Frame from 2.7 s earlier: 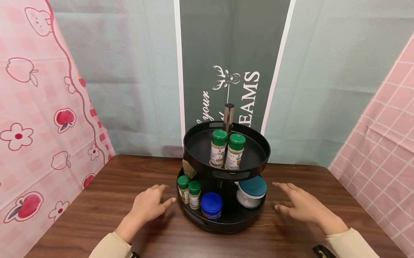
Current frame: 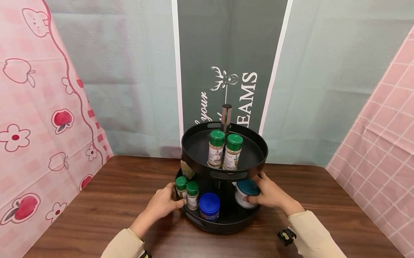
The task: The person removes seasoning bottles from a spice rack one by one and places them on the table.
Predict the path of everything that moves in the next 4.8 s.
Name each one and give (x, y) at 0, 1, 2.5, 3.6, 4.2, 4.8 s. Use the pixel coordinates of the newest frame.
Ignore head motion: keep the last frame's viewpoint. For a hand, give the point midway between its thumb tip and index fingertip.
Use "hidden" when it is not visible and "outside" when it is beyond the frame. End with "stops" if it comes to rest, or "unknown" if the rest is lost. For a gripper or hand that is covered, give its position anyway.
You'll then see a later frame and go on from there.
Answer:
white seasoning pot with teal lid: (247, 193) (256, 185) (285, 185) (288, 194) stops
right hand: (249, 188) (260, 179) (287, 179) (290, 189) stops

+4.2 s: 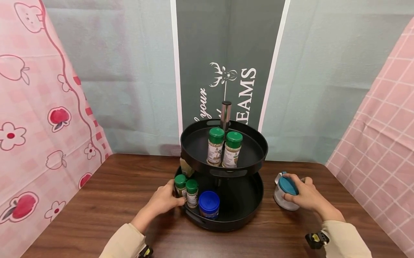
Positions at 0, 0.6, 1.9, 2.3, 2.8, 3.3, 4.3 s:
right hand: (290, 186) (290, 187) (269, 185) (264, 187) (266, 192) (268, 195) (267, 198)

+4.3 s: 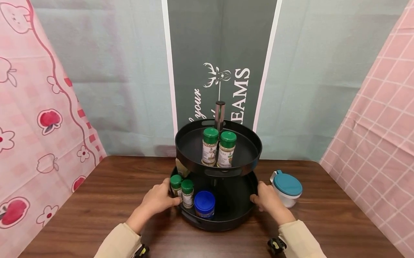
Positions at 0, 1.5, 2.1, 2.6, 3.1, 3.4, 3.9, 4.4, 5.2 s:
small spice bottle with green cap: (177, 186) (177, 188) (177, 188) (176, 180) (175, 178) (174, 177) (166, 177) (157, 176) (161, 182)
left hand: (179, 194) (184, 186) (183, 185) (182, 177) (181, 175) (180, 174) (172, 173) (163, 172) (164, 178)

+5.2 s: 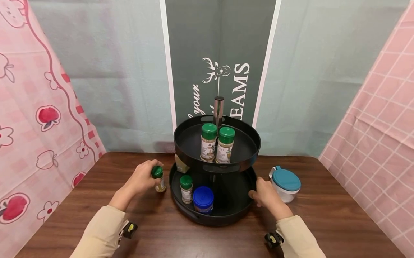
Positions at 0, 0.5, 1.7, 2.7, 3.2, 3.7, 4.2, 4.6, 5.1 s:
left hand: (164, 174) (166, 177) (167, 175) (170, 176) (177, 181) (185, 184) (194, 185) stops

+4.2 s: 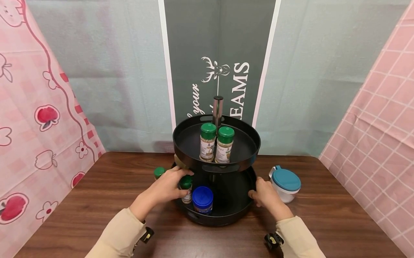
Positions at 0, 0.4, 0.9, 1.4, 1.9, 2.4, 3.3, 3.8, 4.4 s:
small spice bottle with green cap: (186, 189) (186, 190) (187, 190) (185, 184) (183, 183) (176, 182) (163, 183) (160, 187) (161, 191)
left hand: (194, 185) (195, 187) (194, 188) (193, 179) (191, 178) (184, 177) (168, 180) (165, 184) (167, 186)

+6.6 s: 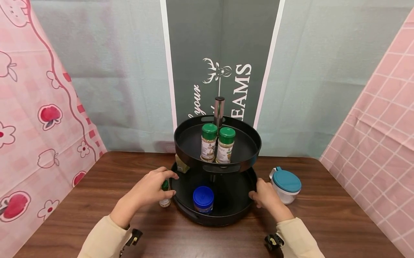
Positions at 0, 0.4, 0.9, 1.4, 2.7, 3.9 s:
left hand: (179, 188) (189, 189) (202, 195) (212, 200) (215, 201) (212, 191)

